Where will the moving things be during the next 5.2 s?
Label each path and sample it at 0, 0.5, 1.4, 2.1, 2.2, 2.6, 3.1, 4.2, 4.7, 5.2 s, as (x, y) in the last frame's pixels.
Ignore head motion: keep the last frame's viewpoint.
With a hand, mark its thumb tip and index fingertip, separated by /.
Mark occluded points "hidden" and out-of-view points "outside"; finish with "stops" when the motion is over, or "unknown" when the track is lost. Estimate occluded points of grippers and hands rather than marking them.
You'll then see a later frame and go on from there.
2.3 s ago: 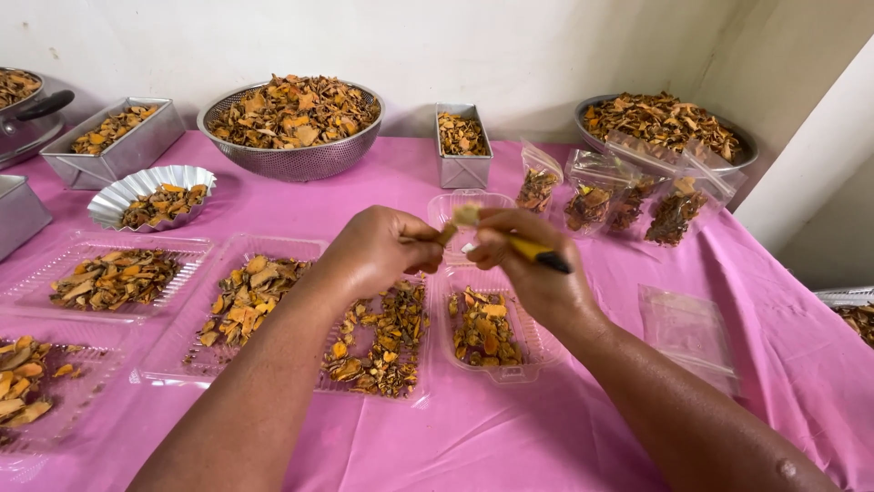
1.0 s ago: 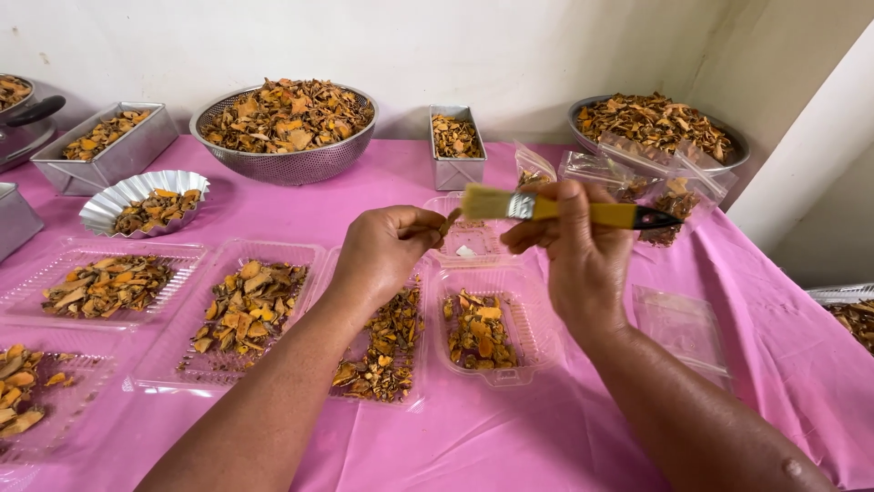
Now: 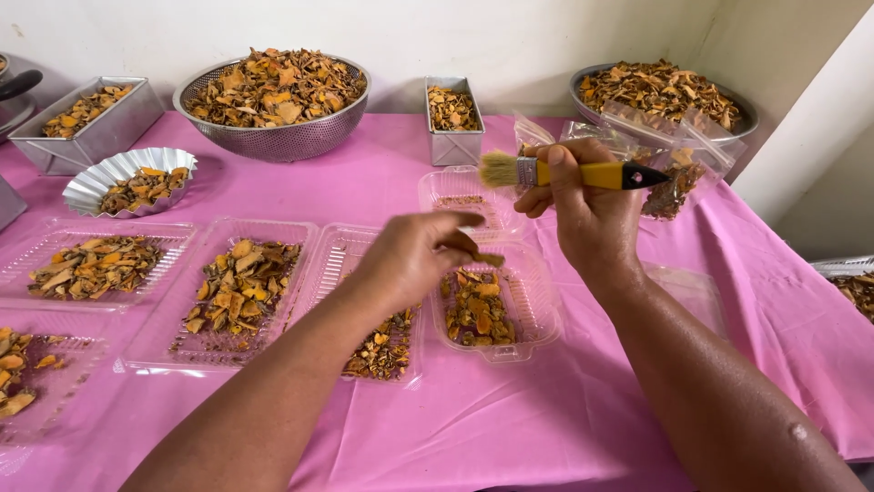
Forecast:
yellow-handled paintbrush: (571, 174) (562, 180) (544, 193) (473, 232) (482, 219) (501, 206) (493, 208) (486, 228) (502, 235) (503, 231)
small clear hinged clamshell container: (483, 275) (483, 275) (483, 275) (483, 275) (483, 275) (483, 275) (483, 275) (485, 273) (498, 278) (502, 280)
left hand: (466, 265)/(486, 229) (380, 287)/(394, 253) (370, 261)/(373, 256) (394, 228)/(396, 214) (400, 236)/(401, 221) (395, 239)/(397, 224) (399, 254)/(403, 217) (443, 248)/(471, 245) (386, 248)/(394, 254) (375, 255)/(377, 266)
right hand: (558, 155)/(542, 157) (545, 157)/(527, 162) (523, 171)/(505, 176) (459, 236)/(443, 231) (472, 221)/(455, 216) (485, 209)/(474, 198) (482, 206)/(466, 194) (492, 235)/(468, 223) (512, 243)/(488, 245) (471, 242)/(462, 240)

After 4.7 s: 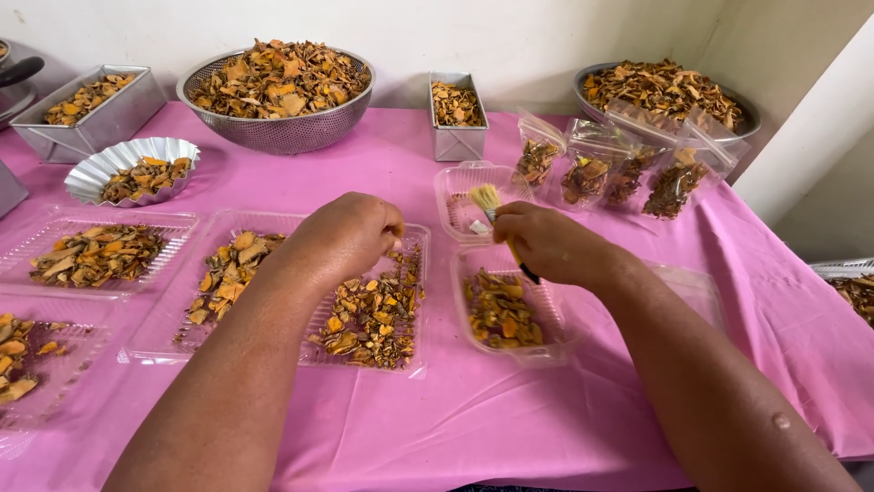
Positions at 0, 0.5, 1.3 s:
left hand: (391, 242)/(398, 249) (380, 250)/(382, 260) (337, 272)/(354, 265)
right hand: (515, 240)/(492, 241) (475, 238)/(466, 237) (458, 262)/(449, 252)

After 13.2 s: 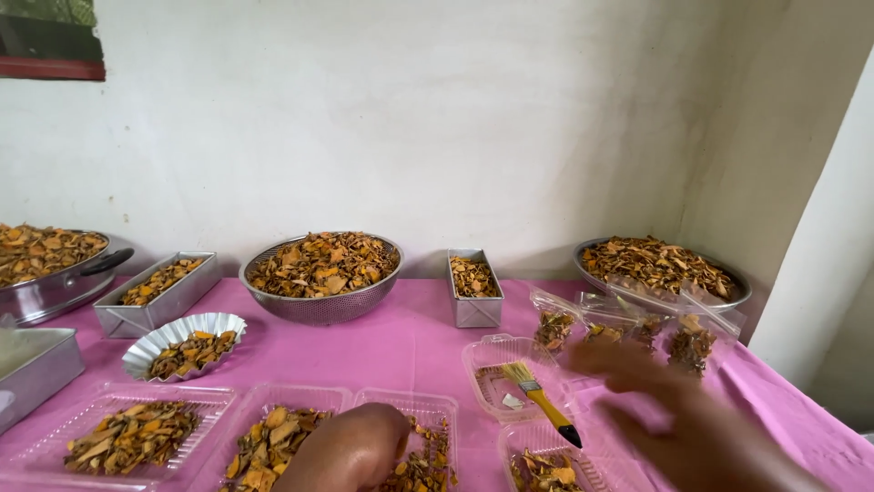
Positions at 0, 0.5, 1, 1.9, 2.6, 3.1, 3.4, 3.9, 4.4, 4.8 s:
yellow-handled paintbrush: (542, 400) (515, 376) (502, 393) (510, 387) (532, 354) (547, 340) (549, 342) (562, 344) stops
small dark turmeric piece: hidden hidden hidden (414, 400) (433, 376) (448, 364) (455, 358) hidden hidden hidden
right hand: (625, 418)/(591, 368) (510, 432)/(488, 405) (505, 398)/(497, 388) (513, 408)/(493, 387) (534, 359)/(518, 353) (569, 331)/(543, 333) (569, 332)/(544, 339) (574, 327)/(554, 337) (568, 330)/(548, 338) (568, 331)/(552, 339)

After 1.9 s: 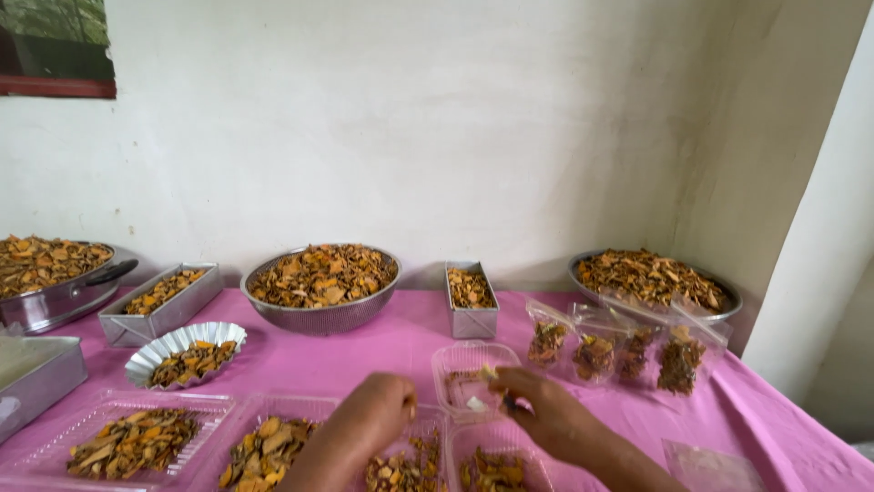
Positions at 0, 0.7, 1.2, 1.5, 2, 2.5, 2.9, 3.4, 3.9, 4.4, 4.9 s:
yellow-handled paintbrush: (501, 390) (518, 356) (533, 343) (535, 345) (549, 347) (544, 350) (546, 350) (537, 356) (512, 372) (508, 369) (543, 348)
small dark turmeric piece: (408, 402) (427, 378) (441, 367) (447, 361) hidden hidden hidden hidden hidden hidden hidden
small orange turmeric slice: hidden hidden hidden hidden hidden hidden hidden hidden (419, 386) (420, 370) (512, 475)
left hand: (408, 420)/(414, 428) (418, 381)/(424, 356) (423, 372)/(447, 328) (421, 371)/(448, 326) (490, 470)/(504, 468) outside/(402, 476) (382, 473)/(398, 469) (397, 456)/(402, 452) (419, 398)/(420, 386) (425, 381)/(425, 369) (488, 483)/(505, 480)
right hand: (504, 411)/(485, 390) (521, 361)/(506, 356) (554, 334)/(530, 336) (556, 336)/(532, 343) (561, 332)/(542, 341) (555, 334)/(536, 342) (555, 335)/(540, 343) (548, 343)/(541, 345) (526, 362)/(515, 363) (532, 356)/(520, 356) (553, 336)/(548, 336)

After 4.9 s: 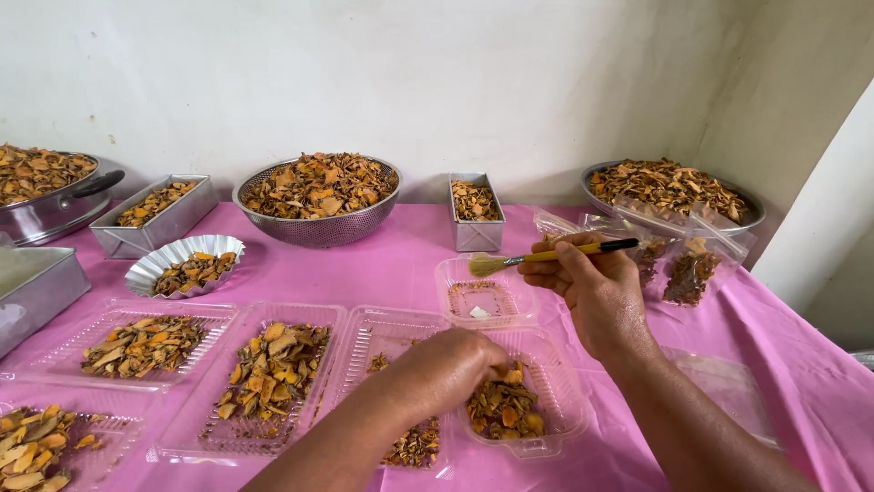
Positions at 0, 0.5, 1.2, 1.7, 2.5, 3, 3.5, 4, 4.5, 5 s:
yellow-handled paintbrush: (552, 254) (548, 259) (547, 261) (544, 262) (478, 319) (498, 297) (482, 317) (564, 257) (562, 259) (555, 265)
small orange turmeric slice: hidden hidden hidden hidden (397, 317) (401, 301) (408, 294) hidden hidden hidden
left hand: (488, 383)/(505, 380) (393, 393)/(405, 359) (408, 401)/(418, 358) (389, 368)/(411, 349) (393, 333)/(395, 322) (399, 315)/(399, 303) (404, 311)/(403, 298) (505, 401)/(515, 396) (452, 377)/(505, 360) (406, 450)/(400, 406)
right hand: (563, 243)/(557, 243) (557, 247)/(551, 248) (555, 248)/(548, 251) (552, 249)/(542, 255) (494, 303)/(487, 314) (520, 283)/(503, 291) (511, 288)/(492, 300) (583, 235)/(559, 249) (576, 239)/(555, 250) (566, 243)/(547, 255)

